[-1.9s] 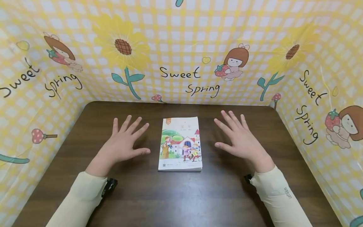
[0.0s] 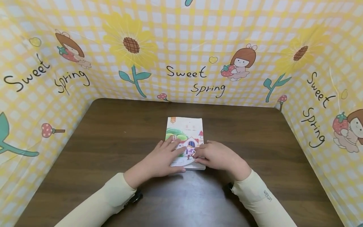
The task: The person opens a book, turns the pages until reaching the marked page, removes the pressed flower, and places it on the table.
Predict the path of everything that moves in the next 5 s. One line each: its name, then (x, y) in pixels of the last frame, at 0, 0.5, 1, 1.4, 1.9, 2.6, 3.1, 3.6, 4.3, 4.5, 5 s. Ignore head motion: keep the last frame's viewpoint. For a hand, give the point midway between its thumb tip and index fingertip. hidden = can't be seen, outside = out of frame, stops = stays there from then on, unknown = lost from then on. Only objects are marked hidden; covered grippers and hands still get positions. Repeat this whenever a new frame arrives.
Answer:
illustrated paperback book: (185, 143) (185, 142) (184, 142) (172, 142) (170, 142) (173, 141) stops
left hand: (180, 157) (181, 155) (168, 145) (159, 150) (159, 153) (161, 154) (167, 151) (171, 154) (169, 147) (169, 148) (166, 150)
right hand: (189, 160) (192, 147) (196, 139) (187, 152) (186, 157) (196, 161) (199, 158) (191, 145) (197, 135) (196, 138) (195, 145)

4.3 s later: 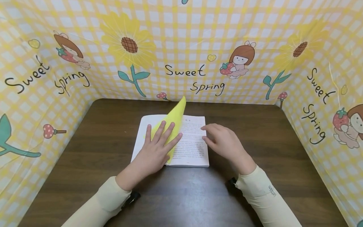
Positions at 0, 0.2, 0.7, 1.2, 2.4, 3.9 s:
left hand: (169, 146) (169, 147) (166, 148) (166, 148) (165, 153) (172, 150)
right hand: (196, 133) (196, 137) (194, 144) (191, 152) (191, 157) (191, 142)

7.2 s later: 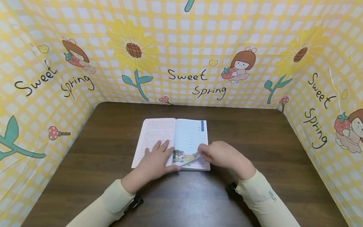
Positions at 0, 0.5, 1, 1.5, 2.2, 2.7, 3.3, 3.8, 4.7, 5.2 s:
left hand: (171, 156) (173, 155) (169, 145) (168, 147) (167, 152) (165, 153) (168, 157) (168, 157) (171, 156) (170, 148)
right hand: (196, 154) (191, 147) (195, 137) (194, 142) (194, 152) (193, 157) (194, 159) (198, 163) (196, 149) (192, 140)

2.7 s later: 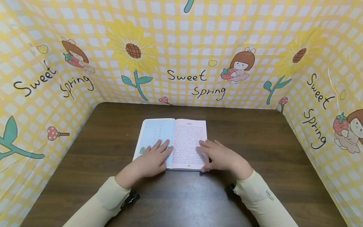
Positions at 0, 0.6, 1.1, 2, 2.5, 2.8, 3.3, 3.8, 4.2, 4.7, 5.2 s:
left hand: (164, 153) (167, 158) (168, 157) (170, 156) (169, 148) (168, 145) (167, 148) (167, 150) (164, 154) (166, 157) (166, 157)
right hand: (192, 158) (193, 160) (198, 163) (195, 149) (192, 140) (195, 136) (196, 138) (195, 145) (193, 152) (191, 158) (192, 158)

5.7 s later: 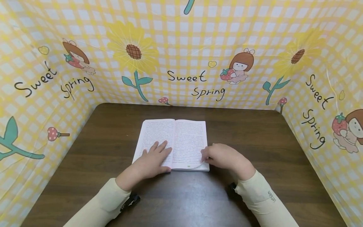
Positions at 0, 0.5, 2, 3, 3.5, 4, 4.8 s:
right hand: (199, 161) (196, 150) (196, 139) (192, 158) (194, 162) (197, 155) (191, 147)

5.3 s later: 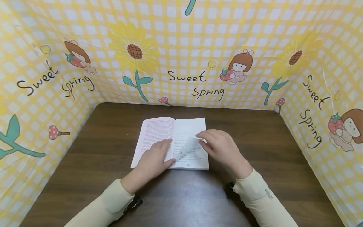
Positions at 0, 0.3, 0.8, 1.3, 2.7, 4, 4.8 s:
right hand: (192, 138) (196, 134) (192, 152) (193, 158) (197, 150) (197, 141) (195, 153)

